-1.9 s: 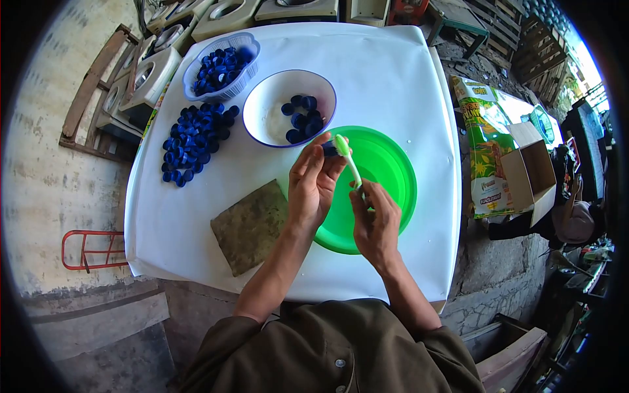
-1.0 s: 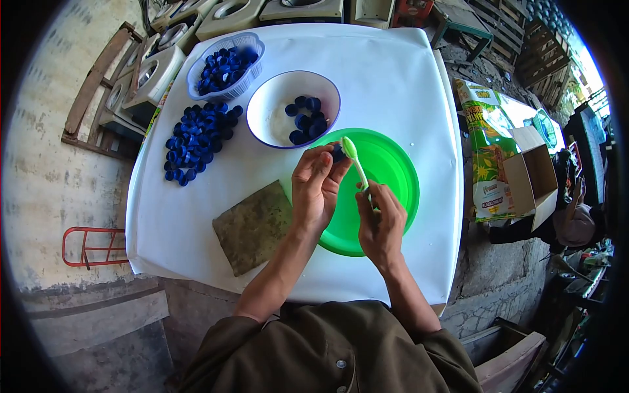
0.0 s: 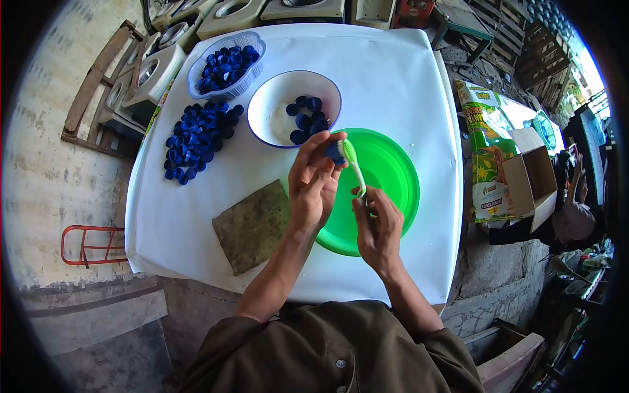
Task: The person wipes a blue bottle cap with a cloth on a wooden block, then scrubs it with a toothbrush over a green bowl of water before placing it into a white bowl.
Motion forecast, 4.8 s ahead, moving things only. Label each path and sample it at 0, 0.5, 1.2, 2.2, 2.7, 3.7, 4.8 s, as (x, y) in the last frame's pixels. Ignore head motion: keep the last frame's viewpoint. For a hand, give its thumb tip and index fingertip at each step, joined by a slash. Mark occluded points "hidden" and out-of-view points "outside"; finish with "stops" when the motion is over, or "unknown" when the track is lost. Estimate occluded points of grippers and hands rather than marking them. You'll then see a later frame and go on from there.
blue bottle cap: (335, 151) (331, 155) (328, 151) (328, 162) (331, 167) (331, 166) (335, 173)
left hand: (329, 163)/(324, 130) (323, 163)/(310, 132) (330, 163)/(326, 140) (322, 164)/(324, 143) (323, 168)/(327, 152) (325, 166)/(323, 144) (329, 169)/(328, 155)
right hand: (356, 202)/(357, 192) (354, 203)/(352, 198) (350, 203)/(349, 195) (349, 211)/(348, 205) stops

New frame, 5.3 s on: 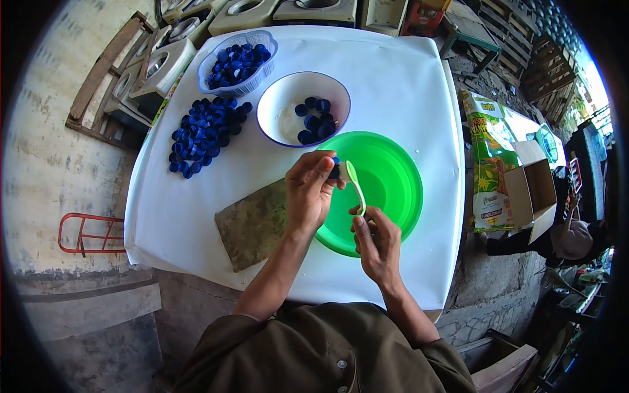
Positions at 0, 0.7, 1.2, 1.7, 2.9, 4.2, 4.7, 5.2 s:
green and white toothbrush: (359, 192) (373, 182) (374, 173) (374, 164) (398, 167) (397, 163) (382, 167) (382, 169)
blue bottle cap: (334, 168) (347, 182) (356, 198) (346, 170) (353, 180) (251, 223) (254, 226) (249, 228)
left hand: (328, 164)/(333, 153) (349, 176)/(336, 150) (349, 203)/(353, 193) (345, 154)/(353, 161) (356, 184)/(355, 170) (259, 225)/(249, 214) (261, 227)/(253, 218) (255, 229)/(245, 223)
right hand: (356, 217)/(354, 213) (371, 211)/(366, 210) (382, 191)/(384, 184) (384, 182)/(385, 178) (402, 191)/(405, 183) (400, 187)/(399, 180) (389, 190)/(387, 182) (391, 193)/(386, 186)

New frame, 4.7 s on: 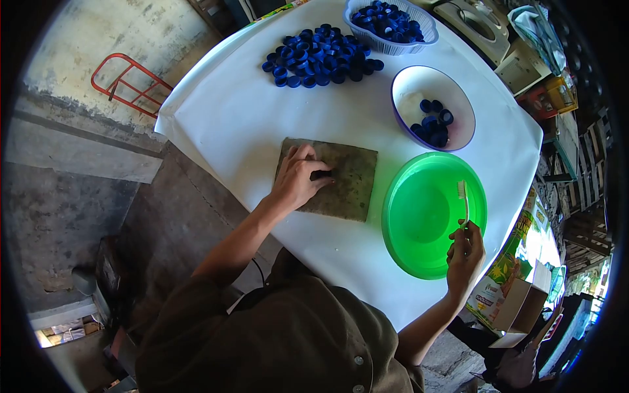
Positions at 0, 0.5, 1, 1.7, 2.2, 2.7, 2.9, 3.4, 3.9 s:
blue bottle cap: (321, 175) (318, 175) (306, 172) (292, 156) (293, 149) (318, 170) (323, 182) (341, 187) (337, 174)
left hand: (327, 180)/(326, 167) (322, 179)/(319, 167) (311, 176)/(307, 163) (297, 158)/(295, 147) (293, 147)/(291, 138) (311, 167)/(314, 156) (324, 186)/(326, 175) (341, 196)/(340, 182) (336, 179)/(343, 162)

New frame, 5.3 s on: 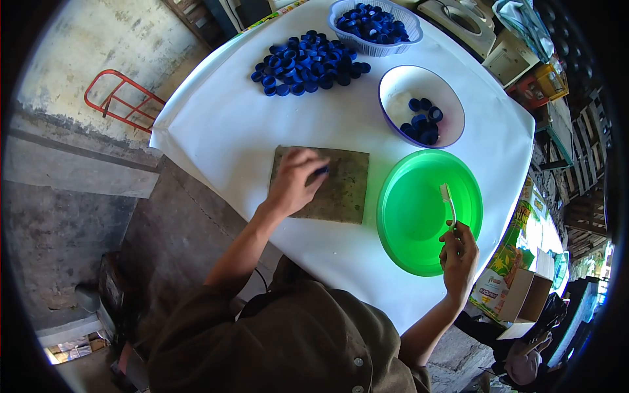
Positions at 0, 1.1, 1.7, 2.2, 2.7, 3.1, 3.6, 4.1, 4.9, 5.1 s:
blue bottle cap: (321, 171) (325, 162) (328, 166) (328, 161) (327, 157) (322, 175) (362, 149) (355, 116) (326, 181) (326, 181)
left hand: (321, 173)/(327, 158) (323, 174)/(328, 153) (325, 175)/(329, 157) (335, 172)/(332, 156) (328, 168)/(333, 151) (319, 184)/(322, 171) (329, 178)/(333, 158) (360, 131)/(360, 117) (319, 189)/(325, 183) (324, 190)/(327, 183)

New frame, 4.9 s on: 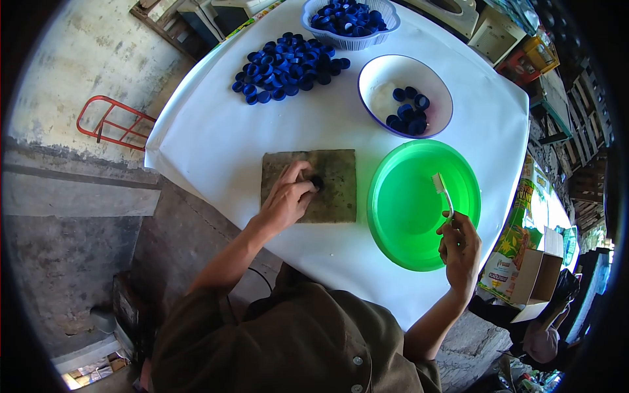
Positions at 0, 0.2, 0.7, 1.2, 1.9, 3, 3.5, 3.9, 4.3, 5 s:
green and white toothbrush: (448, 197) (450, 199) (454, 203) (442, 203) (439, 198) (439, 202) (437, 196) (428, 198) (440, 195) (455, 203)
blue bottle cap: (316, 183) (315, 183) (324, 150) (420, 105) (429, 113) stops
blue bottle cap: hidden hidden hidden hidden hidden (299, 89) (419, 198) (426, 192) (433, 187) (436, 171)
left hand: (309, 192)/(314, 186) (314, 193)/(315, 186) (306, 144)/(331, 135) (422, 113)/(422, 100) (340, 159)/(342, 154) (314, 86)/(307, 83) (414, 204)/(427, 191) (403, 198)/(416, 193) (427, 194)/(437, 179) (432, 170)/(441, 169)
right hand: (445, 225)/(446, 214) (447, 226)/(447, 215) (449, 229)/(450, 218) (440, 231)/(441, 221) (438, 226)/(442, 212) (432, 231)/(443, 216) (432, 214)/(440, 205) (423, 215)/(431, 214) (431, 215)/(438, 215) (448, 230)/(453, 226)

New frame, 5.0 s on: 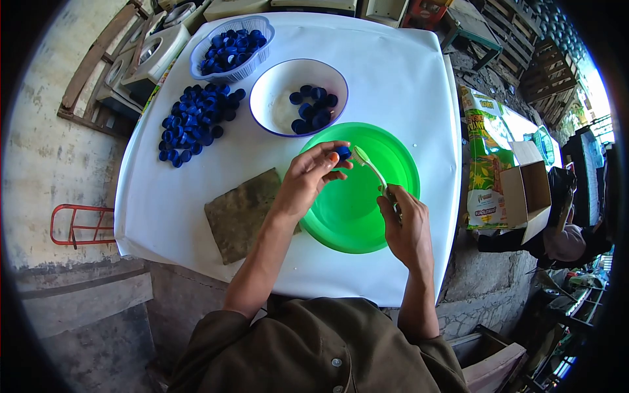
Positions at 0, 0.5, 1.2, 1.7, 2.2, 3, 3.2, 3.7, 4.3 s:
green and white toothbrush: (377, 173) (371, 178) (368, 176) (368, 178) (367, 180) (357, 174) (360, 173) (362, 176) (363, 179)
blue bottle cap: (342, 153) (340, 161) (341, 166) (340, 168) (336, 154) stops
left hand: (336, 155)/(347, 148) (335, 148)/(342, 152) (337, 151)/(348, 156) (339, 155)/(346, 153) (328, 150)/(333, 141) (324, 149)/(334, 143) (327, 151)/(335, 141) (332, 159)/(335, 141) (334, 159)/(341, 146)
right hand: (382, 200)/(387, 194) (380, 200)/(382, 187) (372, 201)/(374, 189) (377, 201)/(378, 191) (381, 200)/(381, 203) (375, 198)/(372, 176) (371, 199)/(369, 177) (372, 201)/(372, 180) (373, 202)/(373, 181)

